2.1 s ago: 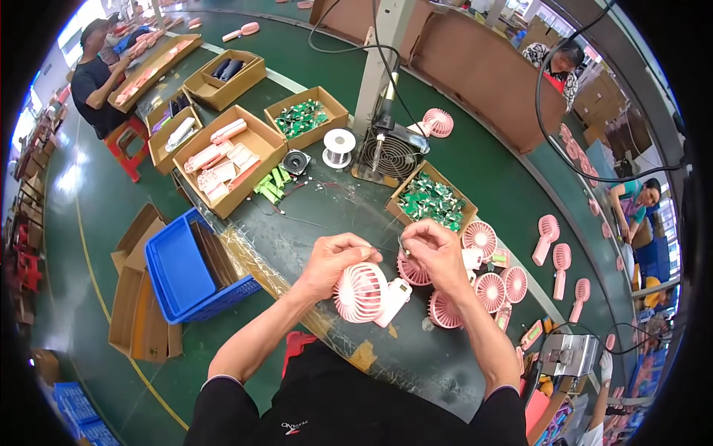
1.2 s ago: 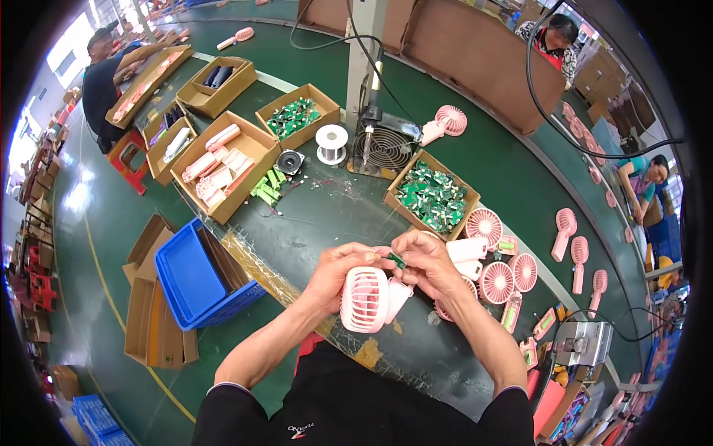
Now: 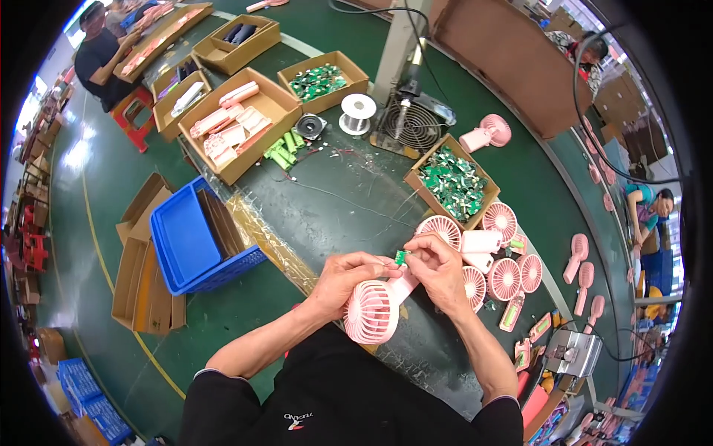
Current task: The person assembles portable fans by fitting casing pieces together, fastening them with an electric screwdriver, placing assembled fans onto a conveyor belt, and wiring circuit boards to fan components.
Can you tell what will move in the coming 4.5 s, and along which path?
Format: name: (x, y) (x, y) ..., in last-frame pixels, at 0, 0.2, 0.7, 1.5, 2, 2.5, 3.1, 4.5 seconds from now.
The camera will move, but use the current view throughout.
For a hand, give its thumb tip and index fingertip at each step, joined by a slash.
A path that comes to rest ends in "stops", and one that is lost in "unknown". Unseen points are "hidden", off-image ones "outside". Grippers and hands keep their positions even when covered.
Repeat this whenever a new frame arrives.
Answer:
pink round fan head with grille: (371, 312) (369, 323) (361, 328) (369, 272) (373, 258) (362, 271) (355, 282) (354, 293)
small green circuit board: (401, 258) (398, 272) (392, 278) (434, 228) (427, 238) (416, 243) (419, 250) (401, 246)
left hand: (381, 268)/(388, 270) (378, 282)/(385, 283) (372, 285)/(378, 289) (379, 234)/(384, 239) (395, 227)/(391, 228) (385, 234)/(384, 236) (383, 250)/(383, 246) (366, 257)/(370, 253)
right hand: (408, 257)/(409, 250) (405, 273)/(403, 262) (398, 282)/(397, 272) (425, 208)/(426, 215) (419, 215)/(416, 220) (407, 216)/(405, 223) (413, 227)/(411, 229) (401, 231)/(403, 233)

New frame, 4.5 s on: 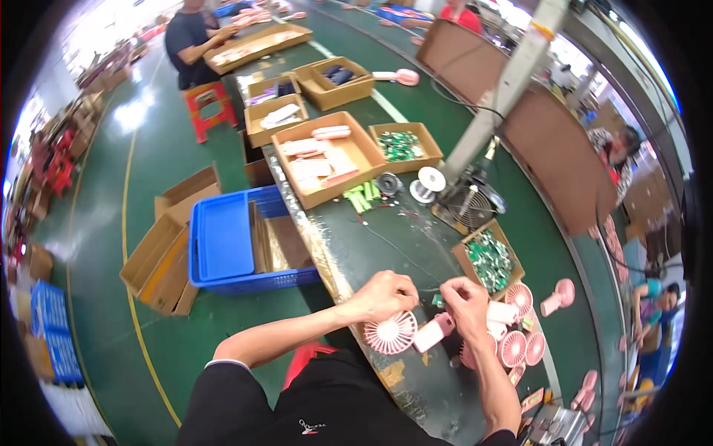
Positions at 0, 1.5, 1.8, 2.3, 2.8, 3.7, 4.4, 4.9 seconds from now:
pink round fan head with grille: (390, 331) (391, 298) (398, 298) (417, 278) (423, 277) (432, 275) (432, 273) (431, 269)
small green circuit board: (439, 301) (451, 257) (458, 259) (458, 251) (455, 250) (458, 246) (455, 242) (456, 239)
left hand: (410, 303)/(412, 301) (405, 267)/(407, 270) (413, 267)/(414, 269) (430, 245)/(431, 247) (435, 244)/(435, 248) (440, 241)/(441, 246) (441, 239)/(441, 243) (441, 237)/(441, 240)
right hand: (443, 289)/(444, 291) (460, 251)/(465, 256) (467, 254)/(470, 257) (466, 248)/(469, 253) (462, 251)/(468, 253) (468, 250)/(473, 252) (463, 247)/(470, 246) (462, 244)/(469, 243)

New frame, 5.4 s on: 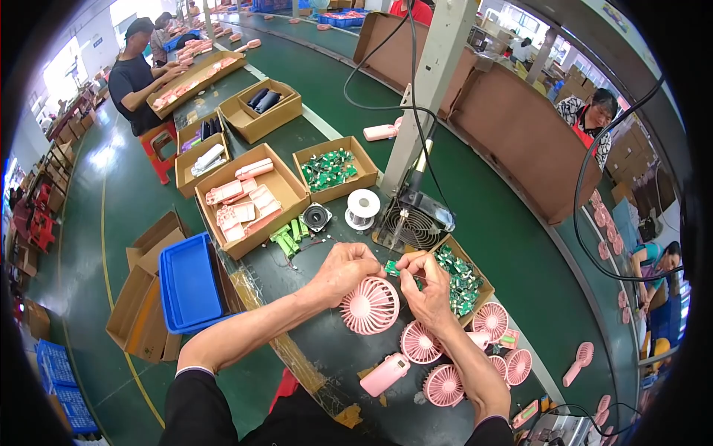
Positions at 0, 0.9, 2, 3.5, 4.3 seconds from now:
pink round fan head with grille: (369, 306) (368, 300) (368, 293) (367, 290) (366, 299)
small green circuit board: (392, 269) (392, 263) (393, 258) (394, 254) (393, 263)
right hand: (404, 273)/(410, 271) (401, 267)/(411, 265) (402, 262)/(411, 260) (402, 258)/(412, 257) (403, 266)/(411, 265)

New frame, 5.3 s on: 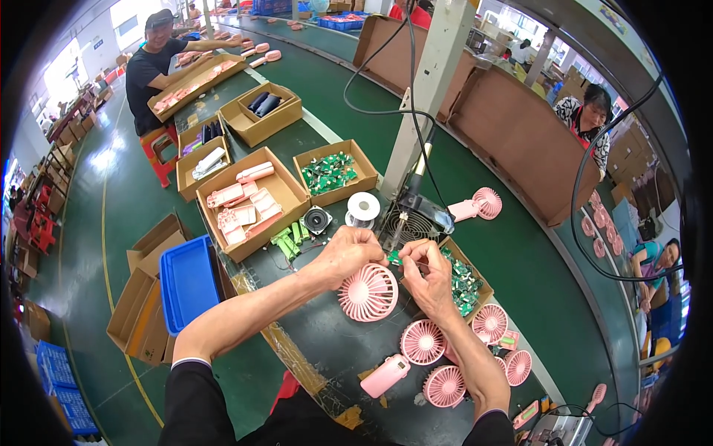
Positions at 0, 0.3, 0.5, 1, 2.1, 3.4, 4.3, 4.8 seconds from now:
pink round fan head with grille: (368, 292) (368, 293) (368, 293) (367, 302) (366, 307) (361, 308) (362, 294) (362, 294)
small green circuit board: (396, 258) (396, 258) (395, 260) (394, 265) (394, 271) (393, 272) (394, 261) (393, 259)
right hand: (404, 259)/(411, 258) (404, 259)/(412, 258) (404, 260)/(412, 258) (403, 266)/(412, 265) (405, 269)/(412, 269) (402, 274)/(412, 273) (403, 261)/(412, 261) (403, 261)/(411, 260)

